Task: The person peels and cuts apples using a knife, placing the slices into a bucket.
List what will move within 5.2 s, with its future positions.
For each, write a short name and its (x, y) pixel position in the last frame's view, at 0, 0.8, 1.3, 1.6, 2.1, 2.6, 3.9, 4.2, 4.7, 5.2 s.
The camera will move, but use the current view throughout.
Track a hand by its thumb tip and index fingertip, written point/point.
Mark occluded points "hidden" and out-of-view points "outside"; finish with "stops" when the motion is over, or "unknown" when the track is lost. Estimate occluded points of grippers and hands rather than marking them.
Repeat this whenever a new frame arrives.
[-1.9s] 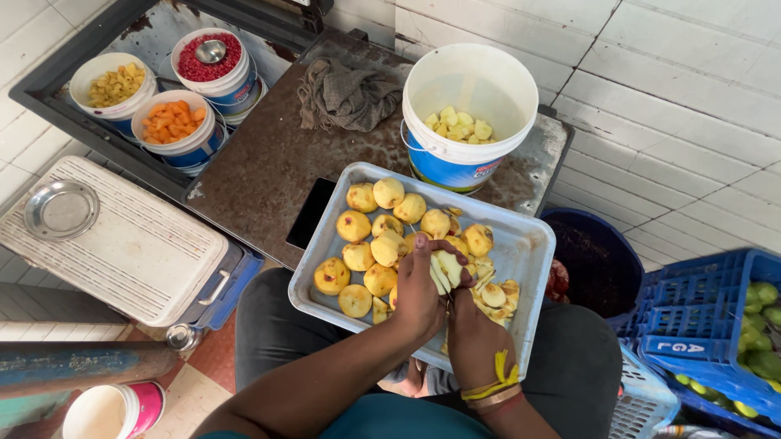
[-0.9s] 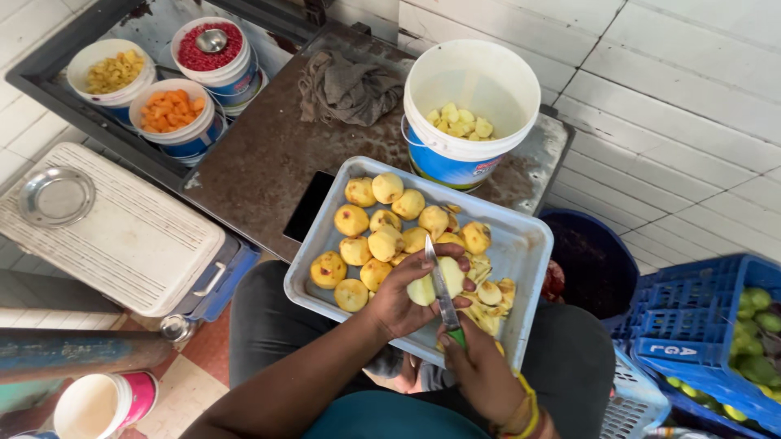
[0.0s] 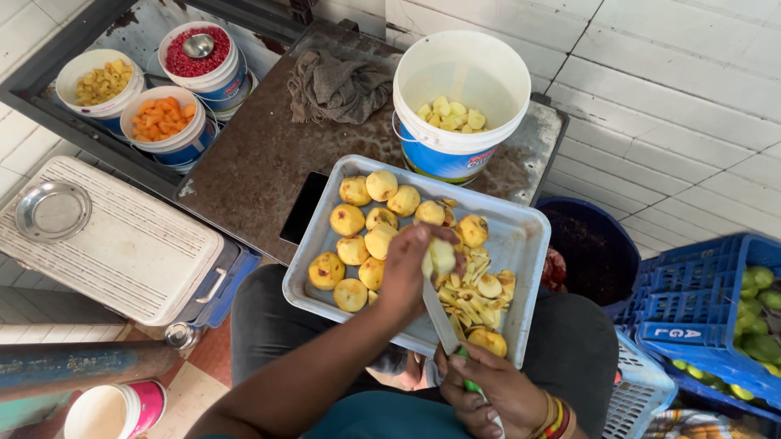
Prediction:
knife with green and white handle: (444, 332) (564, 343) (567, 346) (555, 342) (452, 303) (491, 284) (450, 305) (501, 294) (453, 305) (450, 309)
peeled yellow apple: (487, 344) (487, 344) (493, 311) (455, 267) (439, 279) (434, 285) (439, 292) (442, 297) (433, 288) (435, 296)
left hand: (423, 229)/(445, 239) (469, 345)/(506, 340) (487, 342)/(510, 291) (453, 302)/(465, 243) (450, 309)/(447, 257) (448, 303)/(442, 269) (449, 321)/(433, 270) (451, 331)/(443, 273) (445, 318)/(437, 260) (448, 328)/(445, 270)
right hand: (452, 355)/(444, 371) (573, 349)/(550, 350) (576, 352)/(552, 352) (555, 348)/(534, 349) (466, 329)/(471, 311) (507, 311)/(508, 303) (474, 330)/(477, 311) (509, 317)/(515, 307) (472, 332)/(476, 314) (473, 337)/(476, 316)

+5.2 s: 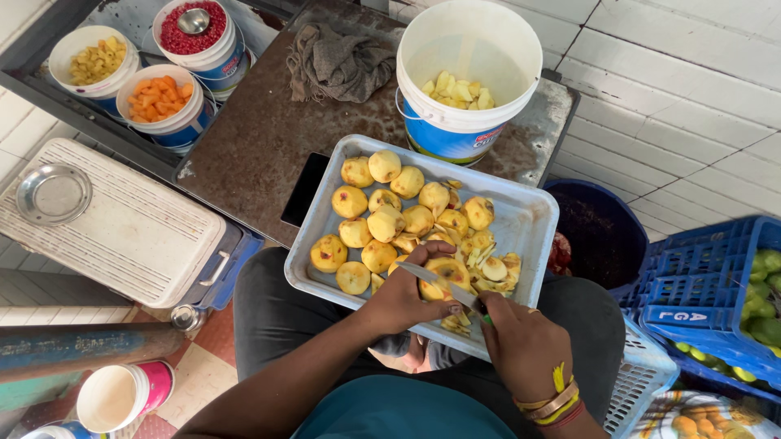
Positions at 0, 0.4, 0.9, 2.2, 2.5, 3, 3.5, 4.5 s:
knife with green and white handle: (459, 294) (454, 298) (530, 300) (449, 296) (491, 276) (480, 276) (461, 287) (442, 281)
peeled yellow apple: (443, 280) (444, 295) (447, 291) (445, 278) (439, 278) (452, 286) (432, 252) (428, 250)
left hand: (457, 314)/(454, 254) (445, 317)/(453, 275) (447, 325)/(467, 266) (457, 316)/(458, 260) (456, 302)/(440, 245) (453, 317)/(461, 262) (418, 239)/(428, 232) (421, 226)/(430, 227)
right hand: (482, 322)/(485, 301) (479, 316)/(481, 297) (509, 294)/(513, 283) (479, 322)/(478, 302) (515, 300)/(511, 289) (471, 311)/(488, 298) (467, 317)/(469, 307) (442, 302)/(451, 294)

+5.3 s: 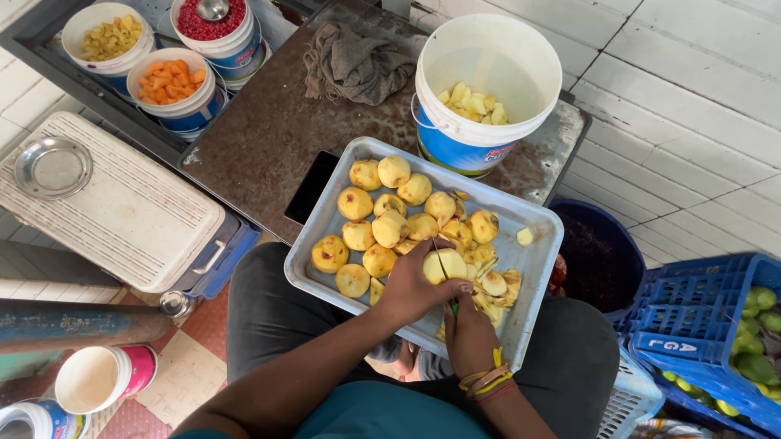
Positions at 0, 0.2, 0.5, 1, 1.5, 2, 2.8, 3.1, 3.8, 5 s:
knife with green and white handle: (448, 287) (449, 284) (484, 276) (445, 290) (442, 281) (445, 268) (435, 283) (435, 286) (497, 341) (441, 304)
peeled yellow apple: (444, 267) (445, 269) (427, 259) (417, 244) (427, 252) (443, 269) (428, 257) (432, 261) (424, 256) (434, 274)
left hand: (466, 287)/(447, 251) (457, 278)/(454, 251) (406, 241)/(437, 246) (397, 217)/(419, 203) (403, 228)/(435, 234) (424, 239)/(458, 248) (393, 225)/(432, 234) (401, 227)/(435, 242) (388, 220)/(436, 235) (411, 255)/(453, 254)
right hand: (447, 308)/(458, 296) (451, 308)/(459, 298) (479, 310)/(485, 300) (450, 324)/(448, 313) (438, 319)/(437, 312) (440, 305)/(435, 307) (442, 306)/(447, 287) (437, 302)/(447, 281) (486, 326)/(489, 311) (443, 331)/(450, 312)

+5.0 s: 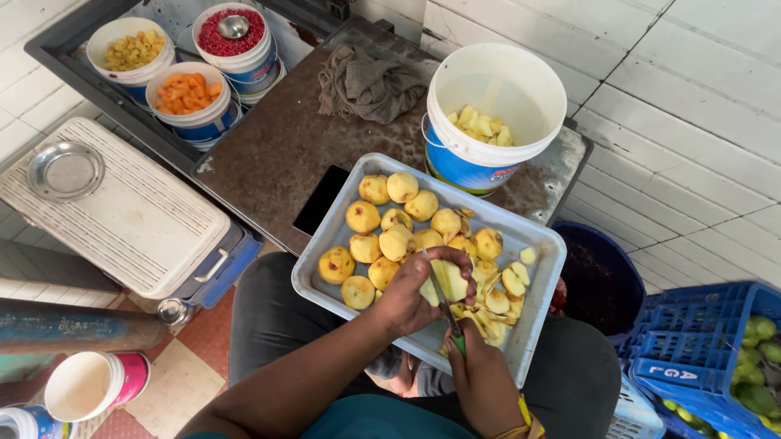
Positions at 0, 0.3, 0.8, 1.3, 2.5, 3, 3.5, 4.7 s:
knife with green and white handle: (448, 313) (583, 398) (472, 308) (456, 336) (564, 362) (564, 356) (566, 362) (467, 305)
peeled apple half with core: (515, 278) (515, 278) (515, 278) (515, 278) (515, 278) (520, 281) (559, 243) (427, 264)
left hand: (423, 263)/(463, 264) (395, 258)/(456, 256) (432, 254)/(449, 244) (467, 265)/(469, 266) (507, 292)/(532, 268) (511, 298)/(531, 275) (546, 262)/(564, 211) (401, 224)/(435, 238)
right hand: (449, 341)/(456, 322) (521, 343)/(504, 337) (465, 348)/(462, 334) (448, 371)/(447, 374) (553, 376)/(536, 370) (558, 366)/(540, 363) (558, 375)/(542, 372) (465, 341)/(461, 327)

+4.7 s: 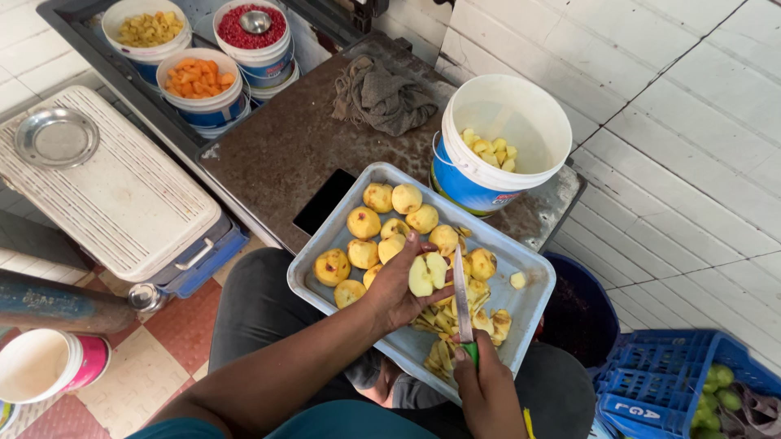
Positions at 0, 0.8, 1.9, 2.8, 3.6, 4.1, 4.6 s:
knife with green and white handle: (464, 317) (447, 308) (447, 290) (448, 317) (448, 324) (471, 338) (463, 361)
peeled apple half with core: (427, 273) (432, 279) (447, 300) (448, 289) (450, 289) (443, 283) (443, 280)
left hand: (408, 230)/(439, 248) (428, 242)/(449, 262) (447, 263)/(466, 286) (423, 250)/(456, 270) (433, 255)/(466, 271) (435, 254)/(457, 266) (440, 263)/(457, 267)
right hand: (458, 352)/(455, 338) (437, 344)/(434, 340) (438, 331)/(434, 326) (451, 329)/(459, 310) (439, 346)/(450, 337) (474, 380)/(469, 375) (470, 398)/(461, 397)

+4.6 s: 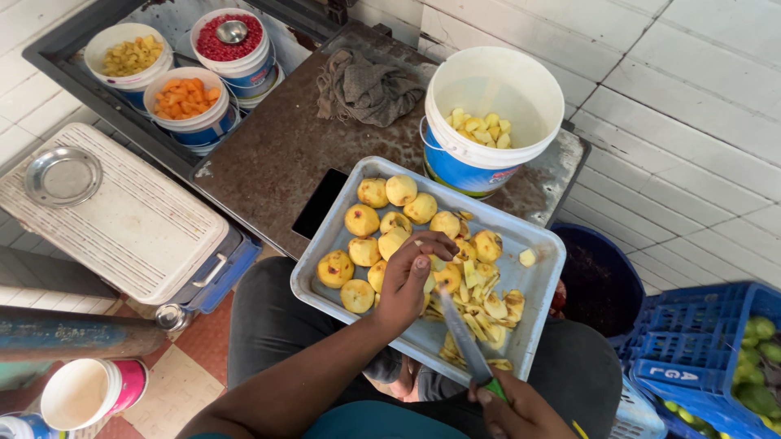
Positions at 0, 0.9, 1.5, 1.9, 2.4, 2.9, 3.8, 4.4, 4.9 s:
knife with green and white handle: (470, 351) (479, 326) (458, 334) hidden hidden hidden (482, 312) (517, 297) (469, 313)
peeled apple half with core: (431, 273) (446, 288) (459, 250) hidden hidden hidden hidden hidden hidden
peeled yellow apple: (447, 277) (447, 277) (447, 277) (447, 277) (461, 276) (475, 276) (478, 291) (484, 316) (480, 311)
left hand: (424, 257)/(446, 258) (449, 278)/(460, 297) (458, 221)/(467, 248) (517, 96)/(504, 63) (454, 287)/(459, 263) (457, 293)/(457, 252) (478, 324)/(468, 267) (477, 347)/(478, 291) (471, 338)/(468, 281)
right hand: (479, 388)/(472, 388) (489, 373)/(475, 375) (470, 378)/(456, 385) (531, 350)/(527, 350) (506, 336)/(512, 334) (510, 325)/(514, 320) (497, 343)/(505, 324) (523, 330)/(529, 321) (491, 343)/(497, 322)

